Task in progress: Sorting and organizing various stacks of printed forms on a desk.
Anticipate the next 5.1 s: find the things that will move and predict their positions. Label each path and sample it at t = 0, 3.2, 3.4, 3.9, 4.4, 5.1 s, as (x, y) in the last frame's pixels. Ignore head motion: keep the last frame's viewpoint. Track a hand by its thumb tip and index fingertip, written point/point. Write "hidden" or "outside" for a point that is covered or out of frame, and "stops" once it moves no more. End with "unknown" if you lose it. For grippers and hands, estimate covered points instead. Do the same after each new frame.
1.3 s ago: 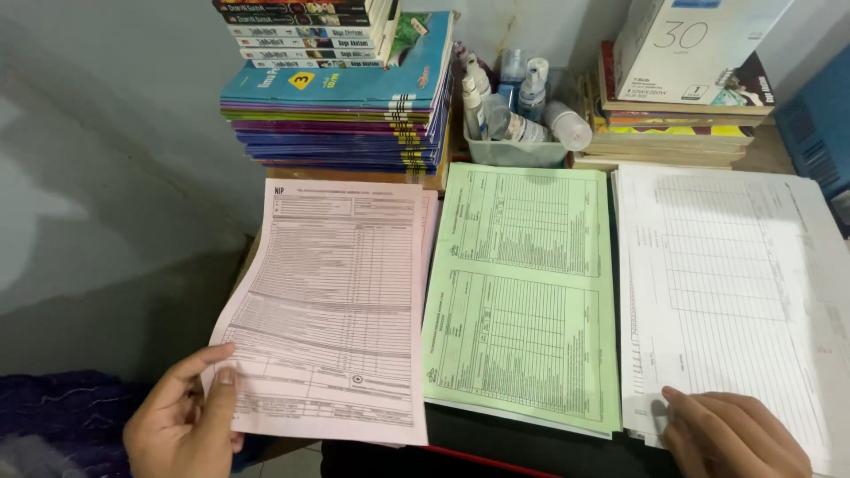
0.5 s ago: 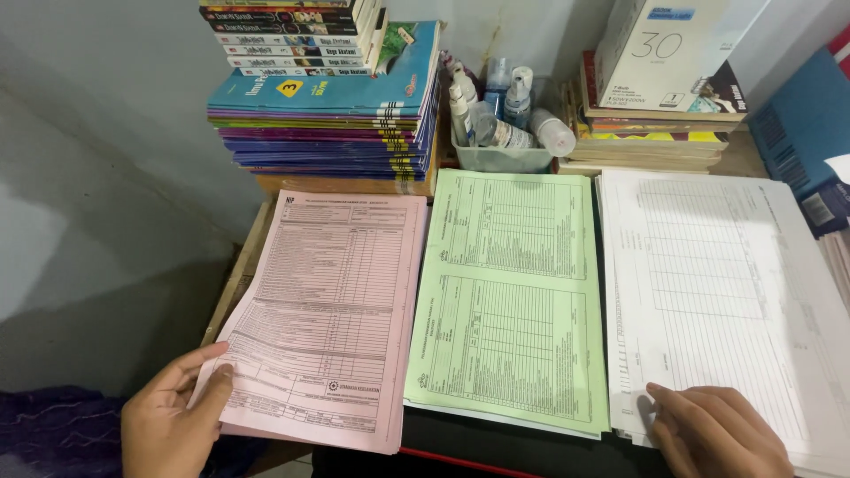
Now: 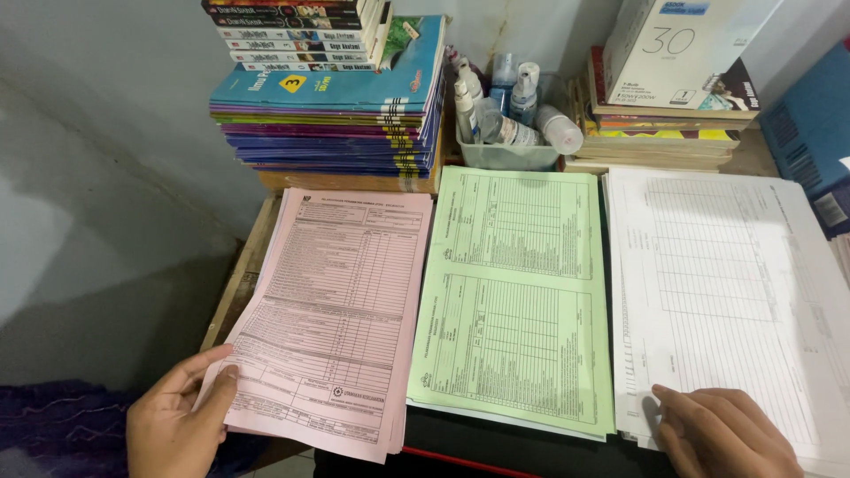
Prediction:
pink checklist form: (332, 316) (335, 297) stops
white form with one large table: hidden hidden (752, 328) (742, 296) (758, 306) (756, 312)
left hand: (234, 373)/(233, 348) (583, 449)/(574, 420) (582, 448)/(573, 419) (581, 445)/(571, 418) (585, 444)/(573, 422) outside/(641, 390)

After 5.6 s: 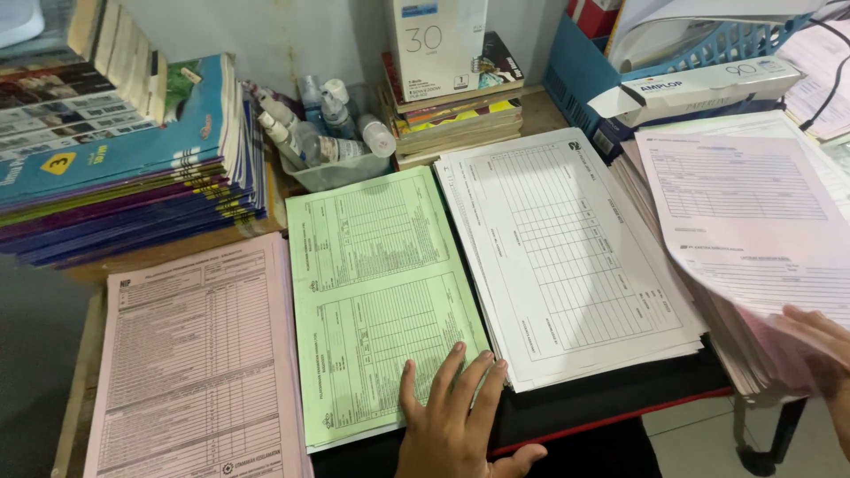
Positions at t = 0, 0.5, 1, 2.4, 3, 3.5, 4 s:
pale pink form with two bluish tables: (750, 232) (508, 320) outside (158, 399) (145, 415) (159, 403) (183, 391)
left hand: (549, 447)/(502, 370) (512, 461)/(483, 450) outside outside outside outside outside/(83, 459)
right hand: (816, 343)/(791, 312) (563, 461)/(532, 403) outside/(496, 393) (514, 417)/(492, 379) (514, 411)/(497, 376) (505, 402)/(494, 379) (505, 406)/(491, 383)

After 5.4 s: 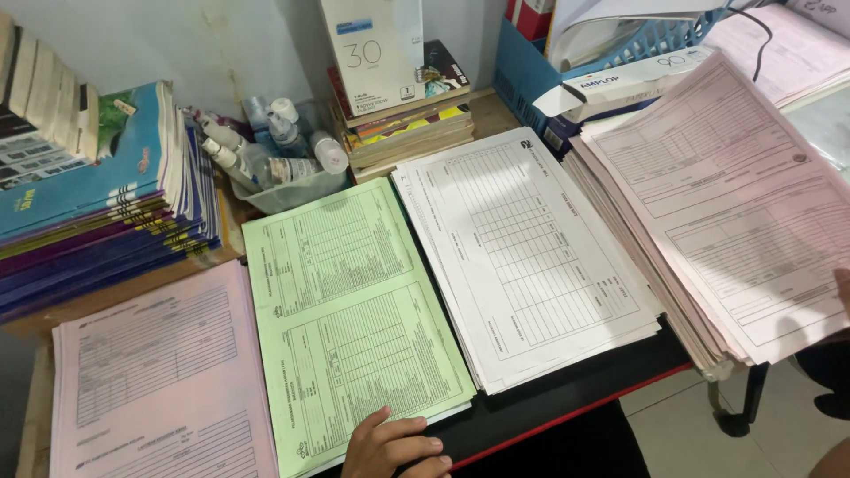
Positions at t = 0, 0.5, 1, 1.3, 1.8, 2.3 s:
white form with two tables and round logos: hidden (731, 218) (721, 210) (723, 210) (649, 215) (519, 310)
pink form with two bordered tables: hidden hidden hidden (678, 257) (672, 312) (662, 225)
left hand: (449, 463)/(451, 463) (438, 453)/(449, 451) (452, 461)/(445, 449) (453, 460)/(445, 447) (453, 462)/(444, 443) outside/(354, 458)

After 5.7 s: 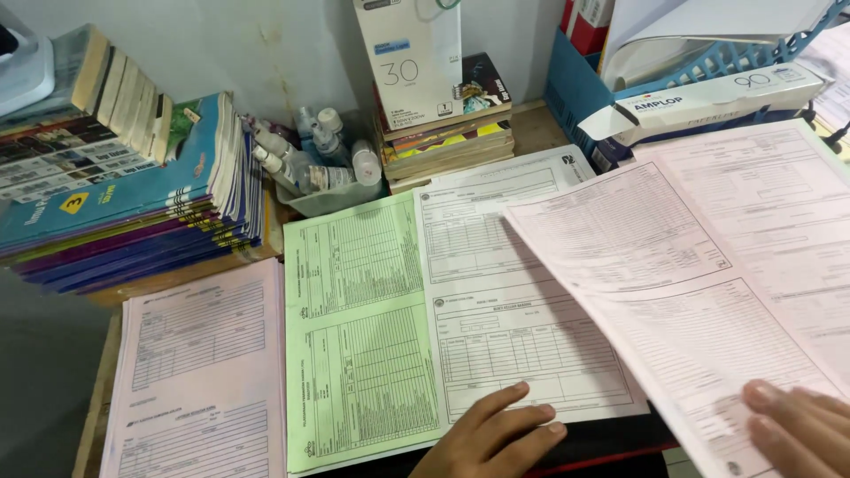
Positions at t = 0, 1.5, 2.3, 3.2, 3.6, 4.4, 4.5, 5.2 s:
white form with two tables and round logos: (515, 292) (515, 292) (515, 292) (515, 292) (515, 292) (542, 271) (551, 265) (534, 272)
pink form with two bordered tables: (671, 292) (188, 402) (188, 406) (194, 397) (185, 395) stops
left hand: (538, 464)/(553, 423) outside/(52, 443) outside/(139, 455) outside/(191, 459) outside/(273, 448) outside/(423, 467) outside/(422, 467) outside/(428, 460)
right hand: outside/(741, 427) (473, 392)/(463, 377) (471, 391)/(462, 376) (471, 391)/(462, 377) (473, 406)/(469, 387) (587, 385)/(564, 365) (593, 377)/(560, 361) (578, 377)/(551, 364)

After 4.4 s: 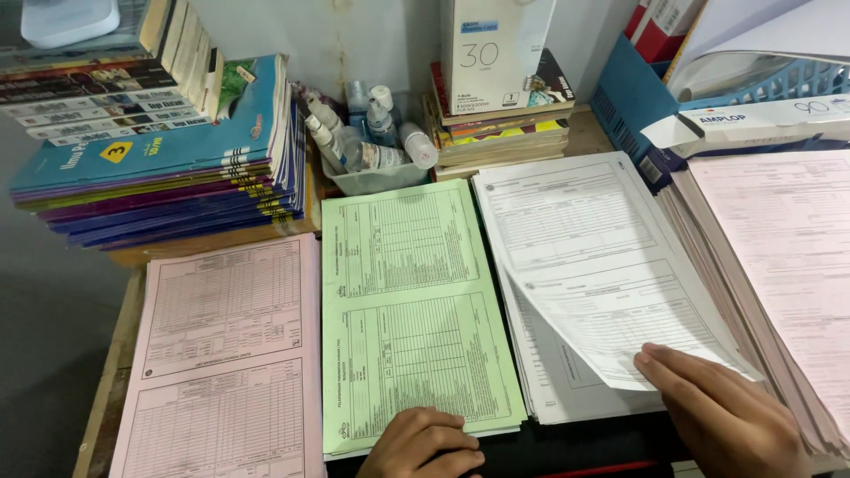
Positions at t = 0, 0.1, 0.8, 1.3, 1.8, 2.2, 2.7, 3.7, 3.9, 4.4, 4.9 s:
pink form with horizontal sections: (797, 272) (797, 272) (797, 272) (797, 272) (797, 272) (835, 295) (844, 300) (290, 356) (228, 368) (233, 382) (228, 382)
left hand: (484, 474)/(482, 457) (485, 477)/(482, 456) (489, 472)/(484, 449) (489, 471)/(482, 446) (478, 461)/(484, 443) (479, 451)/(484, 441) (484, 461)/(482, 443) (199, 467)/(187, 415) (115, 464)/(103, 424) (120, 452)/(110, 418) (110, 458)/(93, 429)
right hand: (661, 387)/(639, 365) (662, 380)/(631, 360) (647, 379)/(620, 363) (629, 375)/(607, 357) (748, 390)/(742, 362) (810, 462)/(833, 383) (823, 463)/(820, 427) (593, 394)/(589, 371) (626, 354)/(623, 334) (607, 345)/(607, 329) (607, 341)/(606, 331)

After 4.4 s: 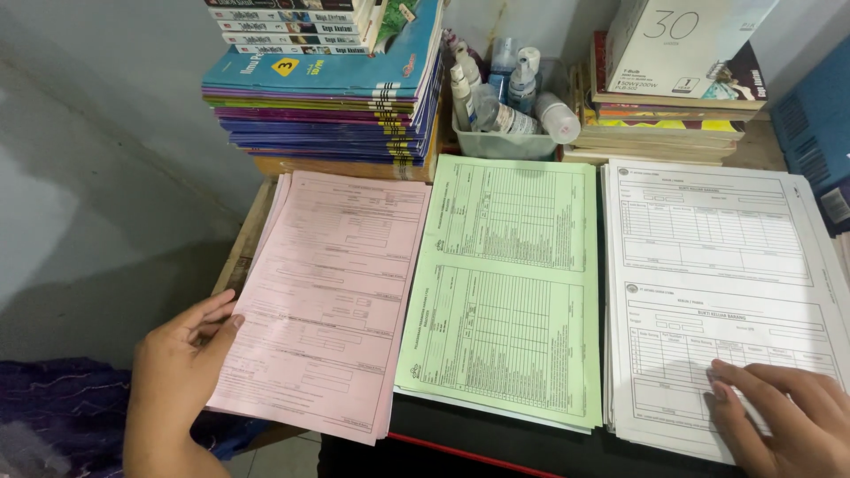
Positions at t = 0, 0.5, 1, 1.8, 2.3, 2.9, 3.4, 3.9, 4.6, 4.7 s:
green printed form: outside outside outside outside outside outside (634, 305) (517, 274) (522, 266) (522, 265)
left hand: (237, 322)/(234, 293) (230, 324)/(221, 297) (289, 360)/(237, 288) unknown
right hand: (715, 384)/(721, 367) (717, 380)/(719, 370) (718, 377)/(715, 368) outside outside outside (547, 456)/(539, 431) (470, 452)/(458, 392) (477, 417)/(473, 396) (480, 418)/(477, 395)

